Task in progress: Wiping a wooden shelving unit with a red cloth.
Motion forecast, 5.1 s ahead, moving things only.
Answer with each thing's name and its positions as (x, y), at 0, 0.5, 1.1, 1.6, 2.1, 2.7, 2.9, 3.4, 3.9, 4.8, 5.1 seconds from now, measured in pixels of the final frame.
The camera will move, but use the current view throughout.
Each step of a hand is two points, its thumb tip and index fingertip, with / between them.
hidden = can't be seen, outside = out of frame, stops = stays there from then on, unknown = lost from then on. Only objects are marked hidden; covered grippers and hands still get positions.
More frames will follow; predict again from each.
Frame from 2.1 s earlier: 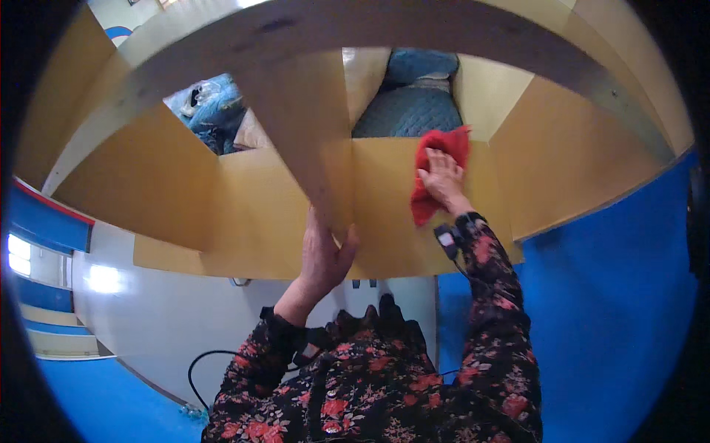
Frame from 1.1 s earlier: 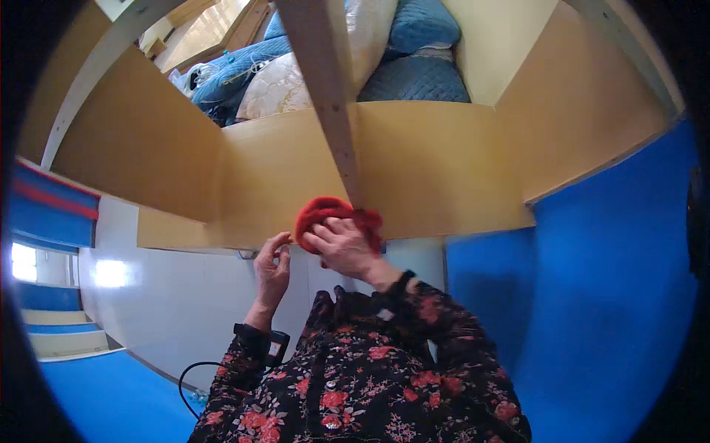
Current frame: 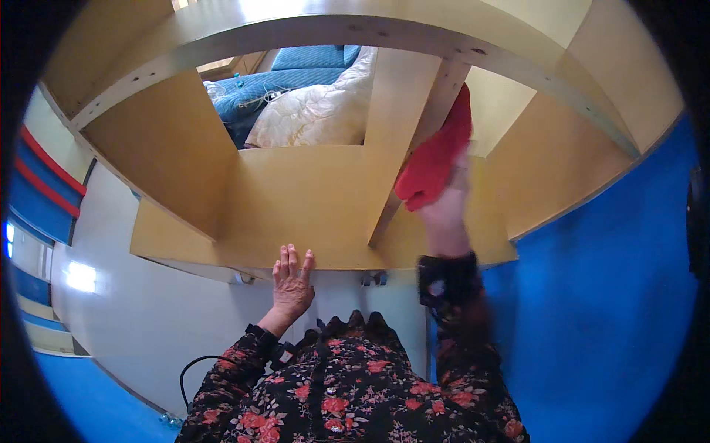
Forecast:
red cloth: (434, 158) (388, 187) (387, 193) (412, 124) (404, 144) (380, 221) (400, 260) (327, 265) (340, 166) (275, 163) (314, 225)
right hand: (473, 149)/(440, 120) (400, 168)/(389, 154) (382, 176)/(376, 168) (419, 104)/(413, 92) (416, 107)/(416, 75) (375, 221)/(376, 204) (394, 282)/(391, 266) (370, 284)/(366, 254) (424, 244)/(424, 235) stops

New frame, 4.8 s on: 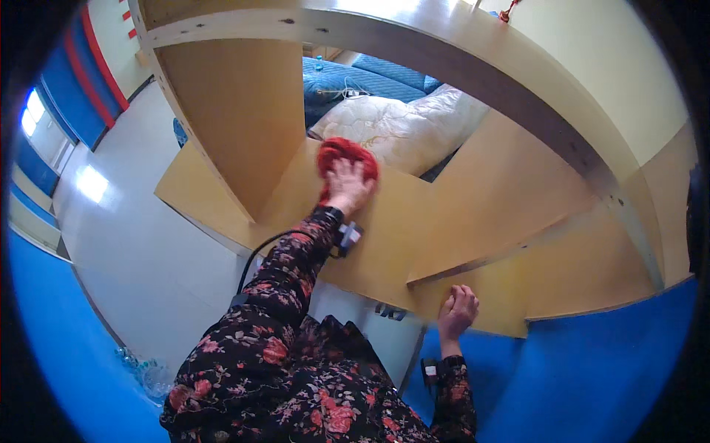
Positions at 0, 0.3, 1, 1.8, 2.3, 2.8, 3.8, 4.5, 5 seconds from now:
red cloth: (346, 168) (363, 244) (407, 192) (317, 231) (284, 201) (383, 171) (412, 209) (388, 264) (343, 170)
left hand: (371, 185)/(357, 165) (370, 270)/(373, 242) (418, 209)/(413, 186) (319, 254)/(315, 231) (294, 219)/(291, 197) (394, 182)/(393, 163) (412, 229)/(414, 208) (380, 282)/(387, 266) (371, 178)/(352, 159)

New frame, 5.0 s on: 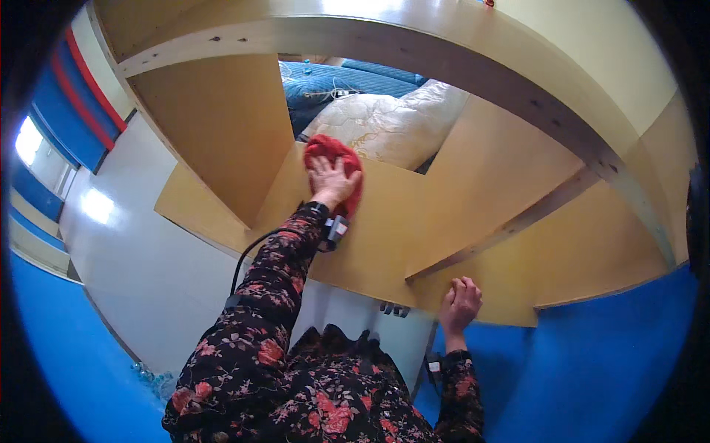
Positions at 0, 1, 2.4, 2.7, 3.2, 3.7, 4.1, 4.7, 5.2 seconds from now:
red cloth: (333, 172) (377, 237) (393, 242) (327, 197) (348, 243) (364, 194) (290, 223) (282, 239) (366, 182)
left hand: (361, 177)/(341, 160) (384, 262)/(389, 230) (400, 262)/(404, 233) (348, 204)/(332, 177) (358, 256)/(359, 225) (376, 204)/(366, 178) (312, 222)/(295, 197) (301, 247)/(279, 223) (382, 188)/(369, 167)

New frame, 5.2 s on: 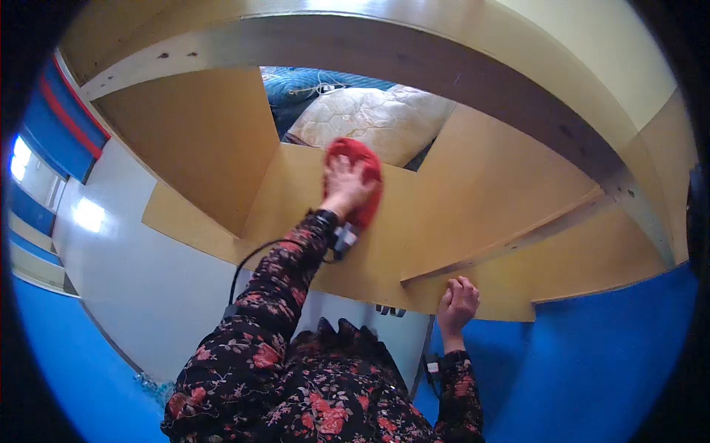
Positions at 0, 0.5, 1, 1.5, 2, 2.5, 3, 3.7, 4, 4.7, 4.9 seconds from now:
red cloth: (354, 181) (293, 188) (355, 253) (371, 200) (352, 299) (477, 319) (457, 277) (454, 268) (520, 310) (450, 266) (463, 219)
left hand: (371, 186)/(356, 164) (319, 195)/(304, 170) (362, 269)/(366, 238) (384, 208)/(371, 180) (337, 315)/(347, 299) (370, 317)/(387, 290) (319, 247)/(316, 227) (314, 249)/(311, 230) (311, 249)/(308, 230) (315, 253)/(312, 234) (316, 254)/(315, 235)
right hand: (450, 290)/(452, 282) (451, 293)/(454, 284) (452, 291)/(454, 284) (451, 290)/(453, 283) (439, 300)/(441, 290) (485, 324)/(492, 304) (427, 280)/(440, 260) (435, 273)/(442, 255) (504, 311)/(514, 307) (426, 285)/(426, 262) (449, 229)/(454, 211)

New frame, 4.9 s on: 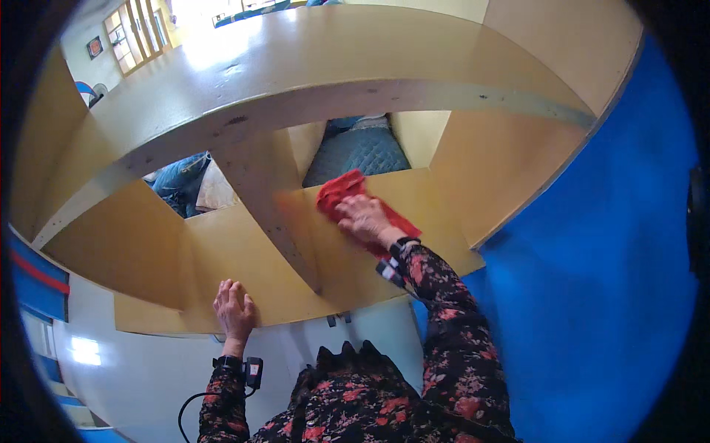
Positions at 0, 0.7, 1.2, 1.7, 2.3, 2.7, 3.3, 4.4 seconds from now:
red cloth: (358, 209) (361, 217) (425, 210) (355, 224) (419, 261) (369, 241) (350, 231) (436, 233)
right hand: (349, 223)/(347, 206) (339, 216)/(338, 199) (409, 197)/(423, 184) (335, 224)/(330, 208) (398, 247)/(406, 230) (354, 236)/(354, 221) (324, 230)/(318, 213) (420, 229)/(429, 214)

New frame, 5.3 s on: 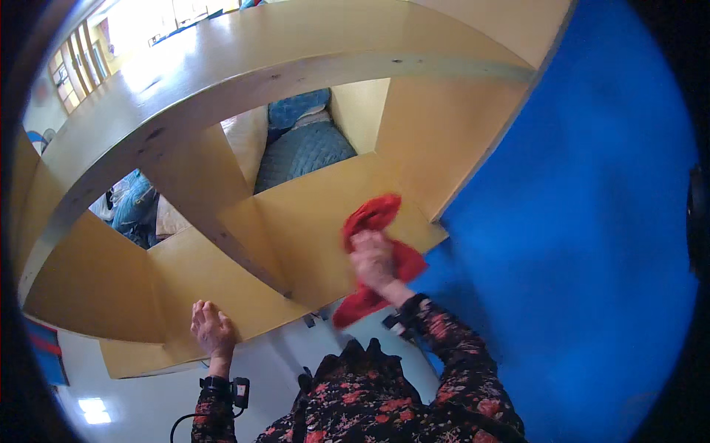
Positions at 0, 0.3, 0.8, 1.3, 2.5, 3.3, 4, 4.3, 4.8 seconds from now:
red cloth: (377, 253) (326, 259) (435, 181) (448, 200) (387, 283) (346, 279) (330, 296) (243, 365) (299, 325)
left hand: (218, 319)/(208, 306) (222, 315)/(212, 303) (221, 315)/(210, 302) (230, 306)/(220, 292) (222, 313)/(209, 299) (247, 291)/(234, 273) (282, 418)/(275, 410) (286, 404)/(281, 397) (308, 436)/(305, 434)
right hand: (351, 253)/(352, 239) (315, 262)/(305, 251) (433, 146)/(427, 125) (433, 197)/(427, 187) (402, 271)/(402, 261) (342, 271)/(354, 266) (332, 281)/(328, 275) (243, 344)/(236, 334) (305, 335)/(296, 335)

